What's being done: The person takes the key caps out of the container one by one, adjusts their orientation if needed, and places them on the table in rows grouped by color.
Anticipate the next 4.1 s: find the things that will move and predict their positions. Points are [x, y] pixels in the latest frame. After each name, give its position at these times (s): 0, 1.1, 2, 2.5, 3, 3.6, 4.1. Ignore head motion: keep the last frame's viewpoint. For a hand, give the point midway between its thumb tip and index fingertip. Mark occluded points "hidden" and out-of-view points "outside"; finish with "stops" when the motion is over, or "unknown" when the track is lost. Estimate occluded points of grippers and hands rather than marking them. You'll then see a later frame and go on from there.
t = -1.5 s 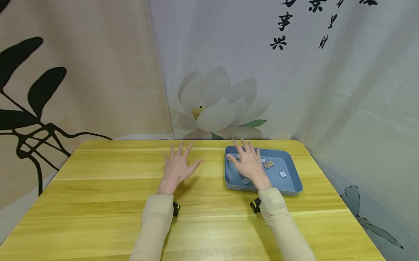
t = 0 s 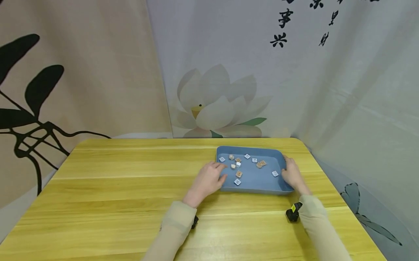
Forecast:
white keycap: [237, 182] [233, 183] [223, 173] [213, 170] [202, 169] [185, 171] [182, 174]
left hand: [223, 170] [230, 183] [221, 173] [211, 170] [200, 170] [182, 173] [179, 175]

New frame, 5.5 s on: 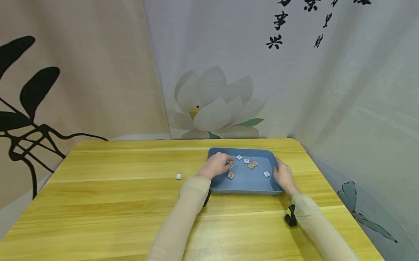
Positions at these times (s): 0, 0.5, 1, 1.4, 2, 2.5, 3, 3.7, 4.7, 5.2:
white keycap: [231, 166] [229, 167] [231, 167] [229, 166] [217, 168] [202, 168] [178, 169] [168, 176] stops
left hand: [229, 163] [227, 165] [230, 165] [227, 165] [215, 169] [199, 169] [175, 170] [166, 176] [211, 158] [212, 160]

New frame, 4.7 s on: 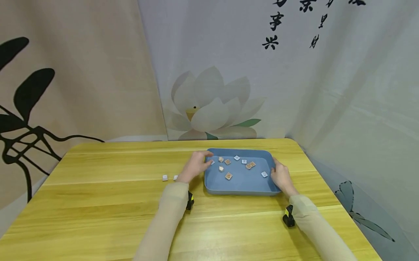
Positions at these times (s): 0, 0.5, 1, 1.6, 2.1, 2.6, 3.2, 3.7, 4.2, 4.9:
white keycap: [212, 162] [211, 162] [212, 162] [209, 163] [203, 166] [194, 168] [188, 167] [185, 167] [183, 166] [159, 169]
left hand: [209, 158] [210, 161] [211, 161] [207, 162] [201, 166] [192, 169] [186, 168] [184, 168] [182, 168] [158, 170]

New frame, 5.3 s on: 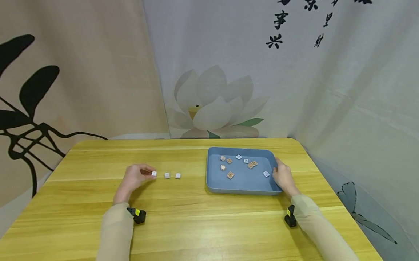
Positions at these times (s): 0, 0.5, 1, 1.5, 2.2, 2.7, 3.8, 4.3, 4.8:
white keycap: [266, 173] [266, 173] [266, 173] [266, 173] [266, 173] [266, 174] [257, 173] [247, 173] [238, 173]
left hand: [152, 174] [155, 176] [154, 174] [194, 155] [261, 170] [264, 174] [255, 172] [245, 174] [236, 174]

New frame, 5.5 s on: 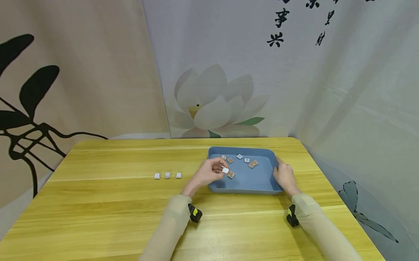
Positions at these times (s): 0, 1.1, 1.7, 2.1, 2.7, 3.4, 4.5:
white keycap: [225, 170] [197, 164] [165, 164] [147, 168] [148, 175] stops
left hand: [223, 172] [197, 165] [163, 164] [146, 169] [145, 176] [149, 163] [241, 160]

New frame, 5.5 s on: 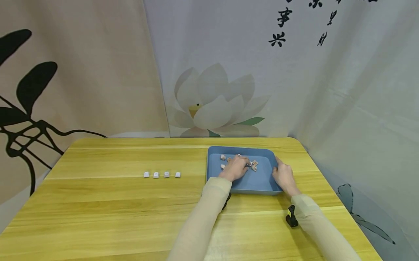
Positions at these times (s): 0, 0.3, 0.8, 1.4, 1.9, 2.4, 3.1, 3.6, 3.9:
white keycap: [249, 165] [249, 169] [249, 173] [247, 170] [239, 167] [232, 167] [228, 167] stops
left hand: [246, 166] [247, 167] [248, 172] [246, 169] [237, 168] [230, 169] [225, 168] stops

